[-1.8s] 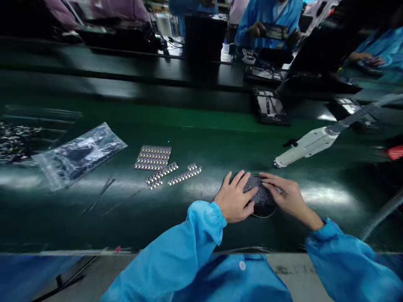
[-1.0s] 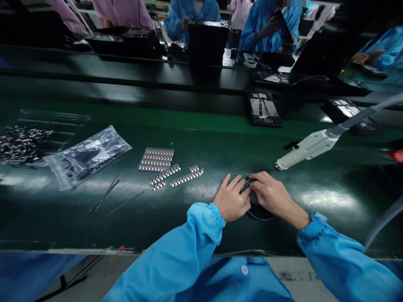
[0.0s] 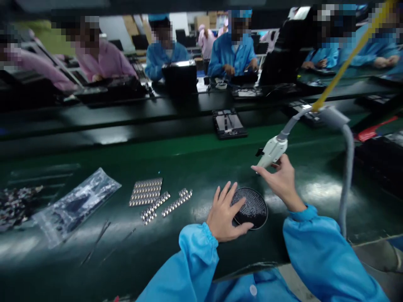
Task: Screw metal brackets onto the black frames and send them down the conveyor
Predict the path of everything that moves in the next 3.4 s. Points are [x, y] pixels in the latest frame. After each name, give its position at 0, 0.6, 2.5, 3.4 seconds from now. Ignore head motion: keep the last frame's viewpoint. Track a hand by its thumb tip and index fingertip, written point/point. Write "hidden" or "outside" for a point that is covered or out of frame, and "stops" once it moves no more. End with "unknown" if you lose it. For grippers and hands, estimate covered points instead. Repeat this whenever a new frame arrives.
white electric screwdriver: [273, 152] [290, 155] [296, 155] [309, 154]
round black screw tray: [249, 209] [249, 208] [263, 190] [263, 190]
black frame with silver panels: [229, 123] [229, 123] [216, 121] [221, 199]
left hand: [252, 225]/[247, 199] [268, 230]/[261, 202] [213, 155]/[223, 140] [208, 232]/[219, 216]
right hand: [254, 165]/[268, 151] [272, 160]/[274, 155] [283, 157]/[285, 157] [284, 158]/[289, 160]

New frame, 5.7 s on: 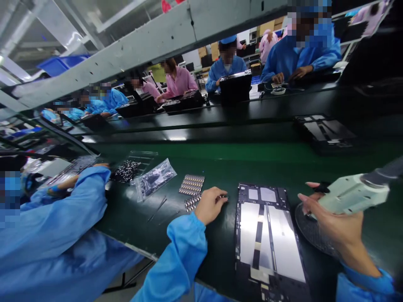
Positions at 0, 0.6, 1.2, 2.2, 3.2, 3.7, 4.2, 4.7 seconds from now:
white electric screwdriver: [349, 195] [301, 189] [258, 183] [296, 192] [351, 202] [347, 201] [270, 185] [266, 187]
strip of metal brackets: [213, 201] [213, 201] [213, 201] [220, 196] [213, 204] [211, 206] [208, 202] [208, 202]
left hand: [226, 201]/[229, 198] [241, 215]/[238, 213] [244, 209]/[244, 211] [225, 200]/[221, 192] [229, 206]/[232, 209] [233, 213]/[237, 218] [239, 210]/[242, 208] [231, 200]/[237, 196]

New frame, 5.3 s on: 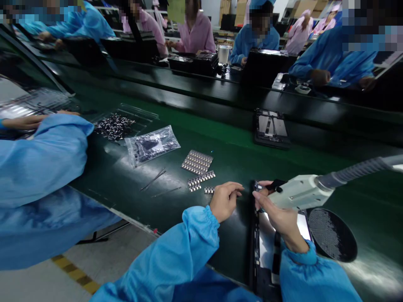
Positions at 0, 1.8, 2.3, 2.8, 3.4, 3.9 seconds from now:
white electric screwdriver: [301, 194] hidden [323, 206] outside [378, 218] outside
black frame with silver panels: [271, 128] [253, 118] [261, 153] [264, 222] [276, 228] [279, 230]
left hand: [235, 190]/[245, 191] [241, 131]/[245, 125] [242, 146]/[248, 136] [259, 258]/[267, 251] [325, 290]/[318, 279] [241, 205]/[241, 203]

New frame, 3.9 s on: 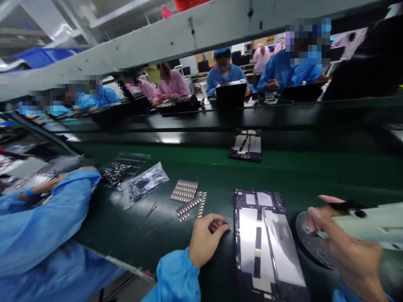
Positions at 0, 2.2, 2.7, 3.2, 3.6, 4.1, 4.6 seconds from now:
white electric screwdriver: [368, 225] hidden [379, 216] [342, 205] [341, 206] [328, 203] [252, 182]
strip of metal brackets: [201, 206] [223, 219] [225, 213] [219, 218] [219, 216] [209, 220] [199, 225]
left hand: [226, 226]/[227, 223] [218, 234]/[227, 228] [227, 216]/[223, 210] [226, 215]/[222, 212] [224, 213]/[222, 210] [226, 220]/[229, 222] [227, 213]/[231, 212]

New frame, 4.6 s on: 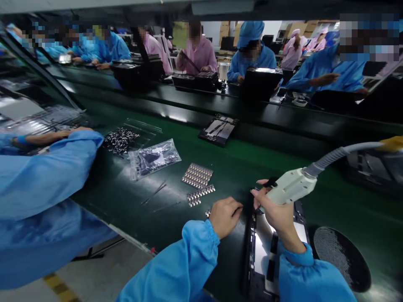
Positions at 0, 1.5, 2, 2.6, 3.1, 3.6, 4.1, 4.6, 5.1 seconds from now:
white electric screwdriver: [290, 188] [305, 192] [274, 199] [275, 198] [280, 198] [287, 201] [282, 203] stops
strip of metal brackets: [208, 213] hidden [234, 210] [229, 212] [232, 212] stops
left hand: [240, 209]/[244, 208] [238, 216]/[239, 217] [229, 218]/[238, 218] [219, 215]/[227, 214] [232, 225]/[233, 217] [236, 221]/[240, 220] [237, 222]/[239, 222] [239, 225]/[239, 221] [236, 222]/[240, 222]
right hand: [253, 188]/[259, 183] [264, 190]/[270, 184] [241, 199]/[246, 192] [239, 198]/[244, 192] [239, 198]/[245, 191] [243, 199]/[250, 192] [239, 202]/[245, 195] stops

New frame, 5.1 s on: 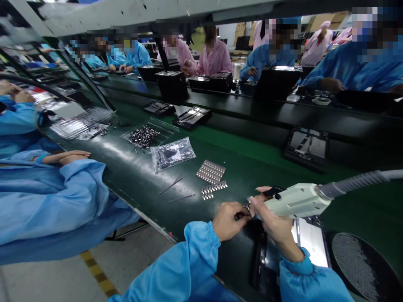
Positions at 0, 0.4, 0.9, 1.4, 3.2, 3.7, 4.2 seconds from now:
white electric screwdriver: [296, 201] [304, 200] [309, 193] [285, 182] [297, 224] [289, 218] [283, 213]
black frame with silver panels: [292, 252] [292, 252] [292, 252] [292, 252] [335, 167] [339, 147] [339, 147]
black frame with silver panels: [307, 146] [307, 146] [307, 146] [307, 146] [307, 146] [307, 129] [306, 132]
strip of metal brackets: [246, 208] [249, 206] [237, 205] [227, 204] stops
left hand: [247, 218]/[252, 219] [252, 218]/[255, 218] [256, 214]/[260, 217] [257, 213]/[265, 219] [296, 182]/[301, 176] [251, 138]/[257, 139] [247, 128]/[246, 122]
right hand: [252, 197]/[258, 191] [257, 195]/[263, 189] [262, 190]/[268, 183] [259, 188]/[262, 182] [280, 231]/[273, 209] unknown

